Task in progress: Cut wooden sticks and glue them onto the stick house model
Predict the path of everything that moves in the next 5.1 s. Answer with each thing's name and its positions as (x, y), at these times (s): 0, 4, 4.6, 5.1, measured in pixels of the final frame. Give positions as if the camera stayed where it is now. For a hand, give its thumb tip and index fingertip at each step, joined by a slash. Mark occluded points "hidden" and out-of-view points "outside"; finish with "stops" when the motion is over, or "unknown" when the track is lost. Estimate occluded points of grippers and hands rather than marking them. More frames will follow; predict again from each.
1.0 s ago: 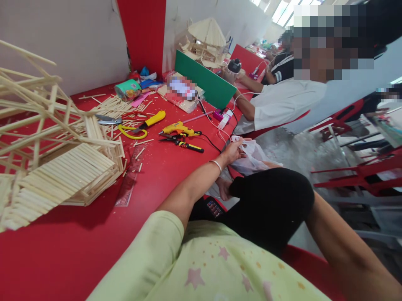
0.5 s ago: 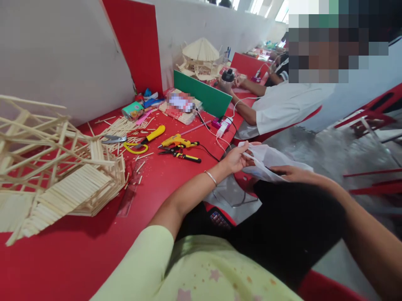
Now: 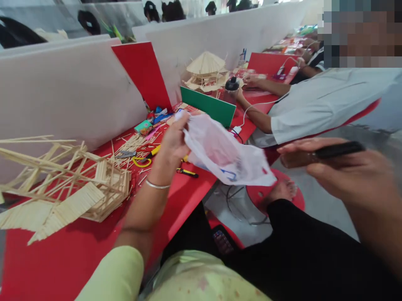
white plastic bag: (225, 153) (211, 146) stops
black nail polish brush cap: (339, 150) (283, 188) (314, 194) (309, 192)
small nail polish bottle: (298, 158) hidden (267, 185) (267, 186)
right hand: (294, 166)/(290, 149) (287, 185)/(289, 189) (306, 191)/(312, 190) (302, 190)/(306, 188)

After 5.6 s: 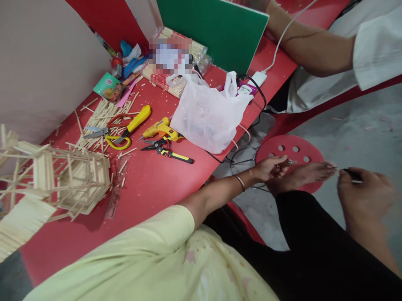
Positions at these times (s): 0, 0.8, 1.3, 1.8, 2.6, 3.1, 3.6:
black nail polish brush cap: (352, 176) (347, 173) (349, 172) (346, 171) (350, 173) (344, 170) (337, 166)
right hand: (344, 172)/(349, 167) (337, 170)/(344, 167) stops

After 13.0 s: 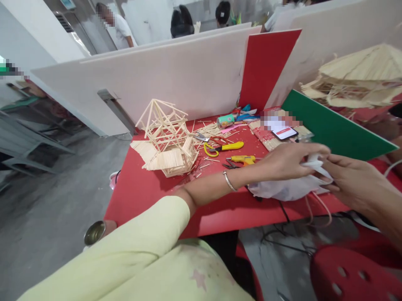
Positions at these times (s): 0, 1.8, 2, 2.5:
white plastic bag: (290, 179) (292, 204) (289, 204) (293, 203)
right hand: (308, 162)/(311, 161) (321, 189)/(318, 188) (312, 191)/(312, 192) (302, 189)/(303, 188)

